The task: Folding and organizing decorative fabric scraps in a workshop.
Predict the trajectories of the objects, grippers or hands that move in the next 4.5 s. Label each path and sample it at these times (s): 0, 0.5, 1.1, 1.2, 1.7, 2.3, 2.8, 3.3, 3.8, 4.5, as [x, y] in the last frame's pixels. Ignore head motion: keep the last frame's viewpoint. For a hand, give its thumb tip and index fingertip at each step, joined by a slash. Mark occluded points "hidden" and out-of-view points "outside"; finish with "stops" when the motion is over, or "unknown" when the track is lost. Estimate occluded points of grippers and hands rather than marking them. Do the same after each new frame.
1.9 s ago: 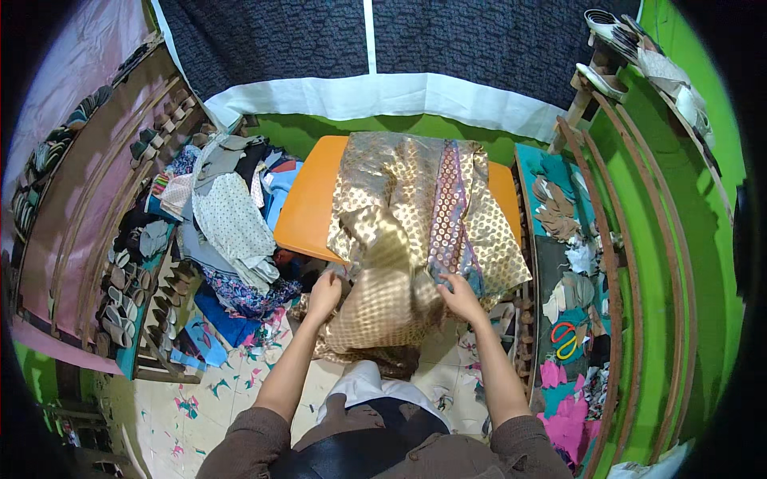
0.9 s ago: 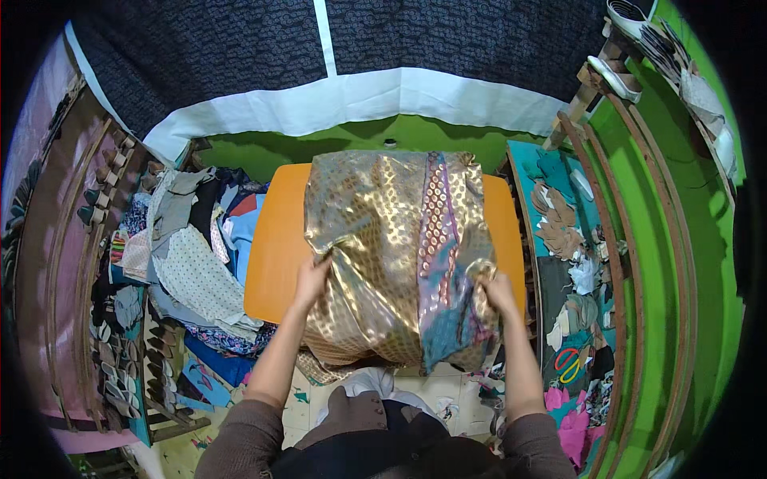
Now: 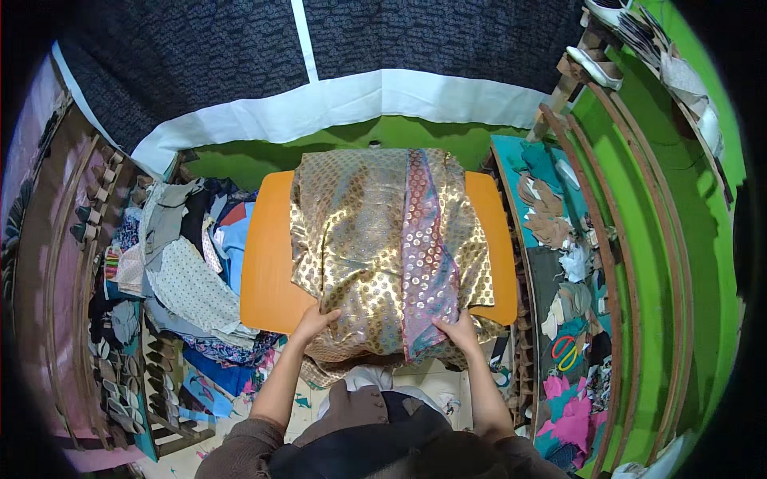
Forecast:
gold patterned brocade fabric: [386, 261] [382, 267] [382, 325] [383, 357] [390, 404] [352, 279] [361, 240] [369, 239] [375, 244] [367, 244]
left hand: [340, 313]/[335, 307] [325, 277]/[303, 277] [314, 337]/[313, 328] [308, 356]/[309, 347] [253, 353]/[259, 340] [258, 176]/[269, 174] [305, 163]/[305, 169] [302, 183]/[286, 182] [378, 230]/[374, 210] [394, 215]/[384, 207]
right hand: [434, 320]/[452, 313] [430, 313]/[436, 311] [459, 336]/[462, 320] [483, 336]/[486, 320] [570, 294]/[575, 276] [497, 184]/[494, 176] [438, 167]/[440, 162] [433, 186]/[448, 189] [389, 225]/[394, 208] [434, 217]/[435, 190]

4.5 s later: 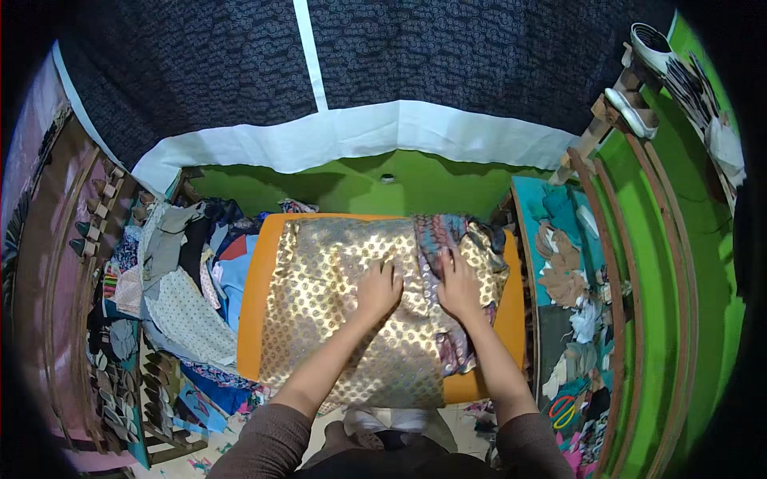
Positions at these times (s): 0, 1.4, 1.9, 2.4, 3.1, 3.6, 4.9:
gold patterned brocade fabric: [374, 305] [395, 289] [377, 313] [358, 339] [356, 365] [361, 374] [378, 304]
left hand: [405, 277]/[395, 266] [436, 252]/[429, 242] [410, 386]/[411, 362] [300, 394]/[281, 374] [278, 385]/[277, 369] [295, 419]/[297, 404] [279, 218]/[271, 221]
right hand: [448, 282]/[453, 252] [456, 246]/[452, 242] [418, 333]/[421, 309] [435, 399]/[458, 385] [434, 409]/[442, 390] [434, 430]/[443, 406] [501, 197]/[503, 196]

